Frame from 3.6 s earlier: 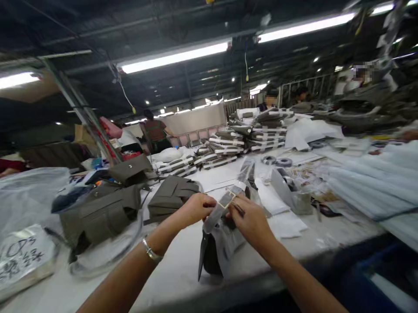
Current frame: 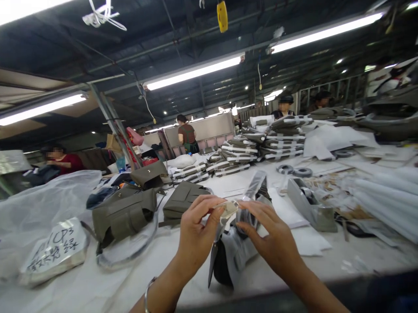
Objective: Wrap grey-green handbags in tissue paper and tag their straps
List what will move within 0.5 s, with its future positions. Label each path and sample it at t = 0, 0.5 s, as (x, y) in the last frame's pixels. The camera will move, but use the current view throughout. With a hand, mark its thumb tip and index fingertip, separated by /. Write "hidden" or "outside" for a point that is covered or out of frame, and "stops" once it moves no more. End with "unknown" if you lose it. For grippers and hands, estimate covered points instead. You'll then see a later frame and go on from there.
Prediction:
grey-green handbag: (235, 245) (247, 234)
brown hang tag with string: (225, 214) (235, 263)
left hand: (221, 208)/(227, 205) (241, 289)/(250, 286)
right hand: (243, 220)/(238, 205) (245, 199)/(235, 196)

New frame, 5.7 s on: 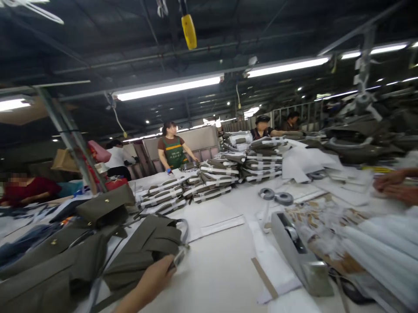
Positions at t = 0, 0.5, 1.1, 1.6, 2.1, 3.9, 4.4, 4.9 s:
grey-green handbag: (144, 252) (143, 289) outside outside outside outside stops

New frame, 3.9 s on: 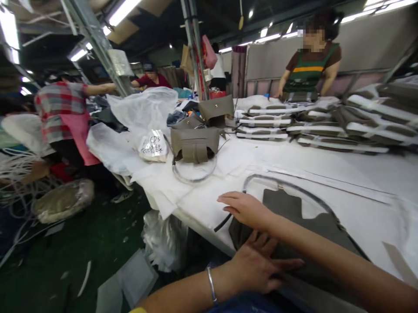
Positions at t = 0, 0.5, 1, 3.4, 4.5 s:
white foam strip: hidden (159, 200) (152, 214) hidden outside
white tissue paper sheet: hidden hidden (205, 165) (232, 159) (281, 233)
right hand: (227, 206)/(219, 201) (170, 214)/(161, 210) (180, 197)/(179, 196) (241, 158)/(242, 159) (299, 269)/(303, 268)

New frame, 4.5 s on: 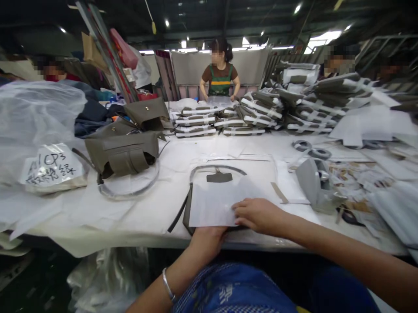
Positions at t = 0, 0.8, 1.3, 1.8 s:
left hand: (225, 233)/(233, 217) (214, 231)/(223, 221) (237, 221)/(237, 206) (226, 214)/(226, 199)
right hand: (235, 223)/(238, 221) (231, 222)/(219, 204) (228, 221)/(217, 203) (233, 212)/(227, 207)

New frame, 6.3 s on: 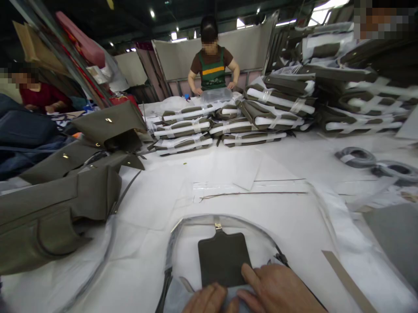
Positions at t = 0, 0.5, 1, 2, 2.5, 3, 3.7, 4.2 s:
grey-green handbag: (229, 291) (229, 291) (233, 282) (226, 276) (225, 290) (220, 293) (222, 306) outside
white tissue paper sheet: (229, 300) outside outside outside outside outside outside outside
right hand: (237, 287)/(245, 274) (236, 276)/(239, 263) (234, 292)/(226, 283) outside outside outside outside (232, 288)/(239, 287)

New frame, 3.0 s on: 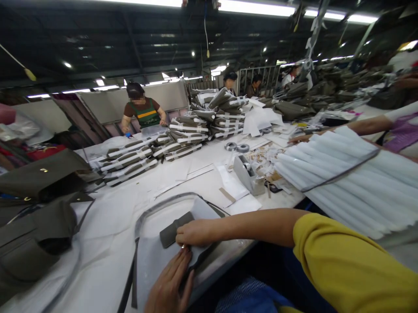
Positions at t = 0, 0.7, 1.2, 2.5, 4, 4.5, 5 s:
grey-green handbag: (180, 243) (180, 246) (187, 243) (186, 235) stops
white foam strip: (244, 205) hidden hidden (177, 250) hidden hidden (185, 238)
white tissue paper sheet: (176, 250) (178, 252) (185, 247) (188, 237) stops
white foam tube: hidden hidden hidden hidden (385, 175) (405, 179) (290, 261)
right hand: (183, 245)/(183, 247) (184, 246)/(184, 248) (173, 216)/(179, 218) (201, 245)/(178, 257) (381, 179)/(381, 171) outside (321, 262)/(304, 249)

